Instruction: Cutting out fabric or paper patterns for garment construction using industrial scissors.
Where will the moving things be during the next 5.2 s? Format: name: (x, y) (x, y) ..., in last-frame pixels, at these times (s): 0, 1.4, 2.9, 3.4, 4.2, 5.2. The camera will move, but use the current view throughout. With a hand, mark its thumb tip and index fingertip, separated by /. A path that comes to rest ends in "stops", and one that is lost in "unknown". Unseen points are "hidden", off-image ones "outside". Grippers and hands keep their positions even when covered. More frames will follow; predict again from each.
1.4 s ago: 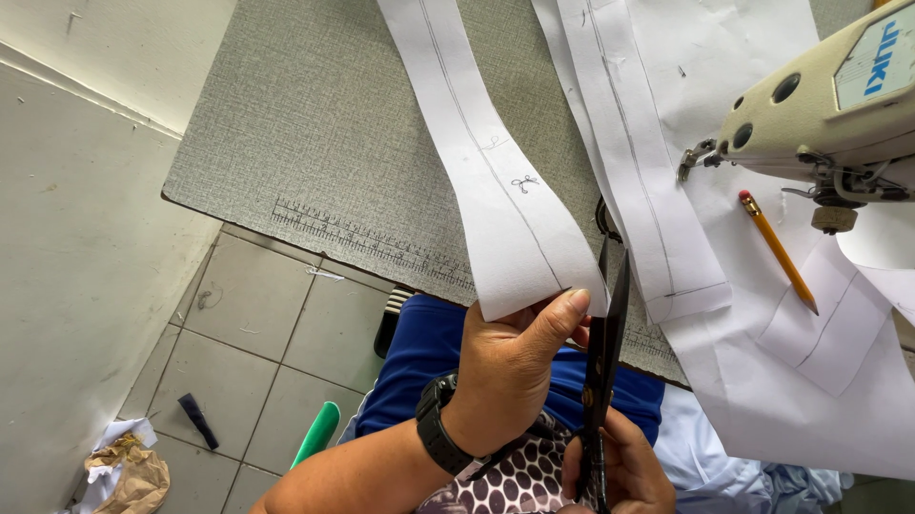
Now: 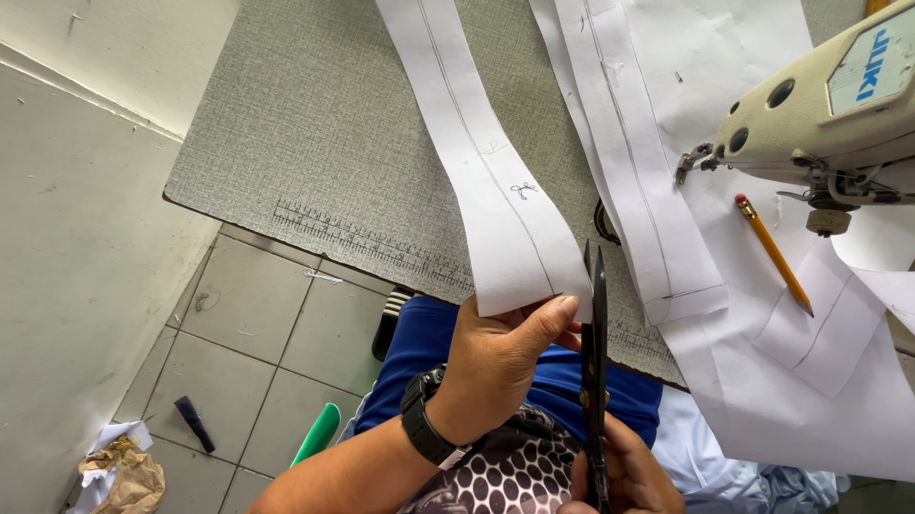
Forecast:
long white paper collar pattern: (482, 157) (483, 158) (430, 186) (502, 289) (493, 360) (442, 271)
large black tailor scissors: (595, 393) (595, 393) (529, 370) (588, 352) (661, 298) (559, 412)
left hand: (567, 313)/(572, 290) (547, 310)/(553, 291) (400, 31)/outside (493, 325)/(497, 315) (552, 476)/(564, 425) (490, 321)/(492, 280)
right hand: (555, 511)/(588, 409) (581, 508)/(595, 420) (524, 448)/(543, 377) (549, 462)/(582, 366) (590, 393)/(645, 320) (574, 495)/(556, 415)

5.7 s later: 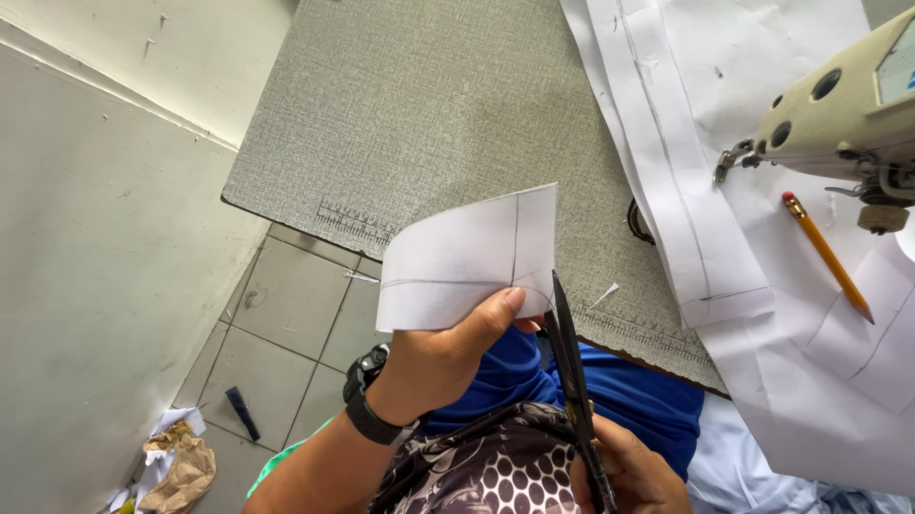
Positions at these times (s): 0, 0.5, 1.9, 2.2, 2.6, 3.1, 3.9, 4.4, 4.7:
long white paper collar pattern: (457, 261) (397, 238) (440, 263) (438, 266) (440, 267) stops
large black tailor scissors: (578, 405) (565, 403) (580, 396) (581, 395) (581, 394) (587, 396) (594, 405) (598, 409) (600, 411)
left hand: (511, 304)/(513, 274) (475, 279)/(477, 267) (505, 300)/(509, 277) (507, 302)/(510, 283) (510, 303)/(510, 285) (509, 306)/(515, 286) (512, 314)/(516, 293) stops
right hand: (581, 492)/(574, 409) (575, 488)/(564, 412) (568, 506)/(579, 403) (566, 504)/(583, 400) (564, 509)/(585, 401) (572, 513)/(589, 405) (596, 512)/(594, 410) (611, 502)/(601, 415) (615, 486)/(600, 417)

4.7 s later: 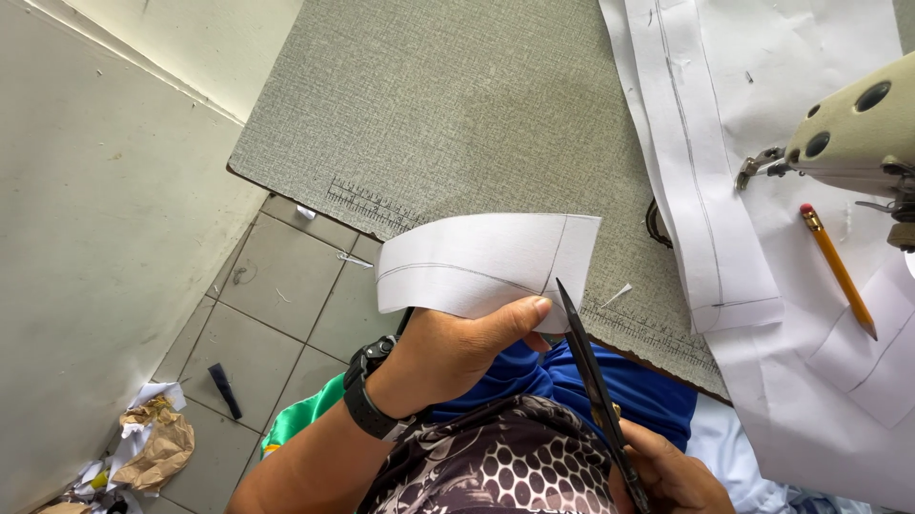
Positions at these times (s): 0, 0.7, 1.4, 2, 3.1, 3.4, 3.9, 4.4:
long white paper collar pattern: (472, 261) (470, 273) (470, 272) (473, 273) (477, 286) stops
large black tailor scissors: (606, 414) (604, 419) (607, 424) (613, 432) (623, 437) stops
left hand: (535, 317)/(539, 293) (538, 343)/(543, 322) (539, 345)/(544, 329) (536, 347)/(540, 335) (533, 360)/(539, 351) (532, 362)/(539, 352) (534, 357)/(541, 353) (531, 351)/(535, 351)
right hand: (619, 490)/(606, 420) (629, 484)/(602, 436) (627, 496)/(606, 438) (642, 505)/(616, 443) (652, 503)/(629, 440) (652, 504)/(627, 441) (655, 505)/(631, 440) (659, 507)/(629, 445)

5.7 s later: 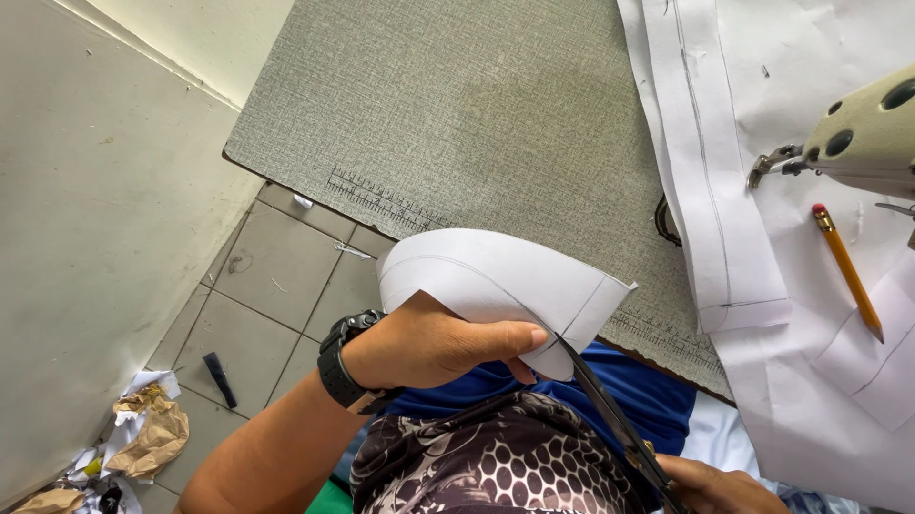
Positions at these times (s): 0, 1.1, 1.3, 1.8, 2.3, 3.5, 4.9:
long white paper collar pattern: (483, 274) (478, 274) (479, 274) (480, 298) (490, 315) (504, 321) (213, 261)
large black tailor scissors: (638, 451) (638, 451) (638, 452) (592, 417) (590, 409) (594, 394) (586, 392)
left hand: (528, 345)/(543, 310) (523, 348)/(539, 324) (527, 346)/(541, 317) (550, 331)/(558, 308) (565, 342)/(579, 326) (585, 362)/(585, 341) (274, 284)/(229, 205)
right hand: (681, 507)/(647, 456) (676, 508)/(651, 453) (679, 510)/(651, 453) (603, 485)/(587, 431) (569, 513)/(586, 417) (557, 494)/(590, 401) (590, 485)/(571, 397)

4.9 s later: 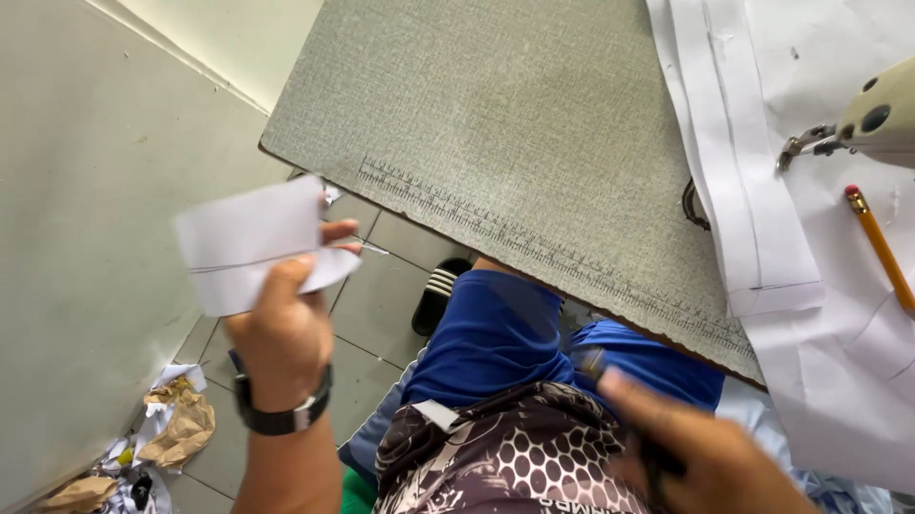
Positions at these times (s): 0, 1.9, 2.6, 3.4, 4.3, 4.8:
long white paper collar pattern: (250, 246) (505, 193) (526, 192) (508, 188) stops
large black tailor scissors: (608, 378) (648, 164) stops
right hand: (613, 469)/(593, 382) (630, 357)/(654, 316) (591, 379)/(576, 354) (575, 390)/(563, 359) (576, 384)/(561, 353) (573, 384)/(559, 352)

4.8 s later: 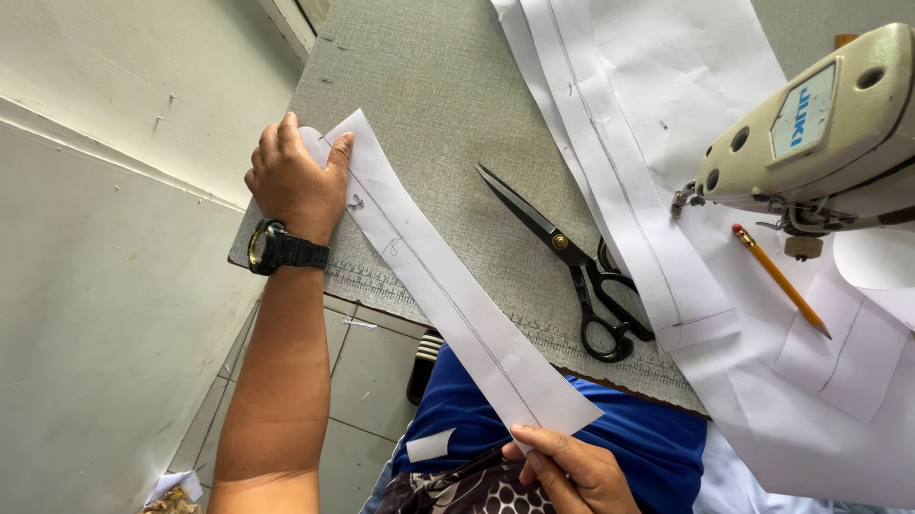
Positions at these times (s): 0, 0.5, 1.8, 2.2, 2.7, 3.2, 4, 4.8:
long white paper collar pattern: (440, 283) (448, 261) (436, 270) (436, 268) (439, 269) (445, 276) (440, 262) (395, 203)
left hand: (346, 138)/(291, 118) (336, 141)/(291, 118) (334, 141)/(295, 123) (334, 141)/(295, 122) (333, 139)/(294, 121) (367, 155)/(289, 121) (372, 151)/(293, 115) (400, 157)/(389, 124)
right hand: (532, 463)/(514, 433) (527, 467)/(514, 419) (500, 484)/(498, 417) (492, 500)/(502, 415) (516, 468)/(504, 417) (522, 478)/(514, 417) (529, 479)/(511, 449) (589, 429)/(585, 406)

